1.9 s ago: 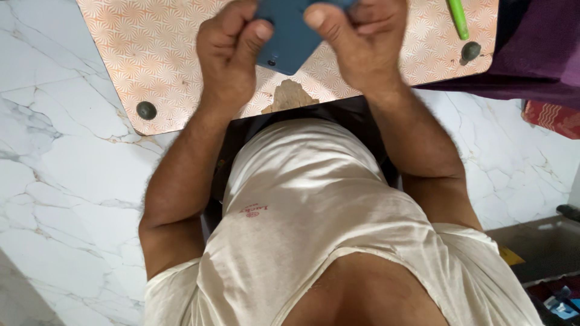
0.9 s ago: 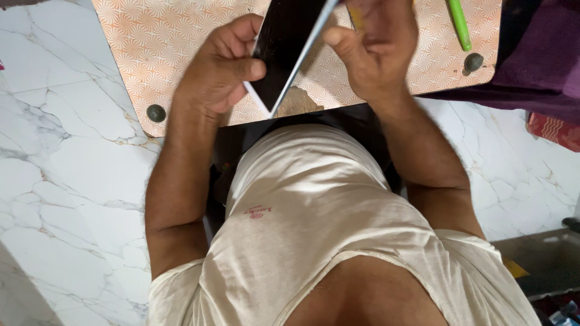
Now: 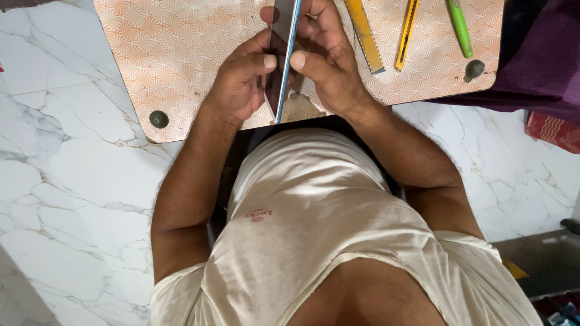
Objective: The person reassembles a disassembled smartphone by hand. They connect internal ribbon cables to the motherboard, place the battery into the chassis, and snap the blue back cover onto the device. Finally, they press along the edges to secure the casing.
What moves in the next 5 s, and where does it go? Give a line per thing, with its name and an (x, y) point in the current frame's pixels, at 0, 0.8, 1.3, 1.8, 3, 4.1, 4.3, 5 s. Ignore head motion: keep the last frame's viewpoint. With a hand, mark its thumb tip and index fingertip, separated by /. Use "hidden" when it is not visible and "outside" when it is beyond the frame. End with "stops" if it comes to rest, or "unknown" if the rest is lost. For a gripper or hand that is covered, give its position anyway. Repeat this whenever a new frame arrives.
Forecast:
blue smartphone with white bezel: (284, 50) (290, 52) (293, 51) (301, 55) (302, 54) (303, 58) (303, 58) (289, 39)
left hand: (271, 58)/(291, 47) (278, 62)/(291, 54) (282, 64)/(298, 45) (276, 78)/(300, 36) (285, 74)/(304, 44) (285, 75)/(305, 47) (286, 74)/(305, 51) (291, 63)/(290, 33)
right hand: (296, 59)/(294, 12) (303, 62)/(295, 9) (307, 59)/(300, 12) (325, 58)/(297, 2) (321, 56)/outside (326, 63)/(299, 7) (325, 64)/(301, 9) (295, 56)/(296, 3)

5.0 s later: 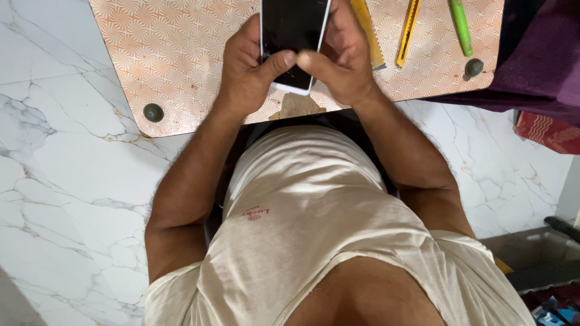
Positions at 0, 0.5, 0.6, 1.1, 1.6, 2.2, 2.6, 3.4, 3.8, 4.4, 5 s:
blue smartphone with white bezel: (294, 32) (283, 38) (286, 48) (283, 57) (280, 53) (280, 59) (283, 60) (301, 66) (310, 63) (314, 41) (297, 47)
left hand: (294, 56)/(294, 25) (288, 50)/(281, 20) (279, 51)/(265, 19) (275, 65)/(267, 45) (275, 59)/(274, 40) (277, 63)/(273, 48) (274, 65)/(277, 50) (295, 69)/(291, 53) (301, 67)/(299, 55) (285, 36)/(278, 2) (234, 11)/(257, 14)
right hand: (301, 49)/outside (303, 42)/(308, 27) (300, 52)/(307, 35) (301, 65)/(304, 50) (292, 62)/(292, 44) (282, 64)/(285, 45) (284, 66)/(284, 49) (301, 69)/(304, 49) (312, 73)/(318, 52) (364, 23)/(356, 19) (330, 44)/(300, 63)

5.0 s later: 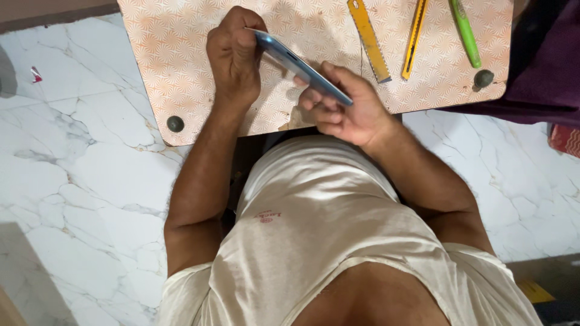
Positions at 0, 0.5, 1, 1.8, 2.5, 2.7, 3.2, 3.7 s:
blue smartphone with white bezel: (299, 67) (287, 53) (290, 27) (288, 25) (294, 35) (293, 35) (292, 27) (292, 30)
yellow serrated blade: (369, 40) (369, 40) (369, 40) (369, 40) (369, 40) (369, 40) (368, 38) (343, 49)
left hand: (238, 40)/(263, 39) (229, 16)/(260, 7) (280, 28)/(271, 4) (275, 25)/(254, 18) (278, 30)/(275, 42) (282, 44)/(275, 29) (285, 47)/(277, 28) (285, 50)/(276, 31)
right hand: (331, 63)/(303, 81) (322, 66)/(304, 77) (307, 85)/(321, 32) (287, 79)/(290, 42) (290, 79)/(293, 52) (290, 80)/(292, 57) (362, 46)/(372, 21) (341, 41)/(345, 20)

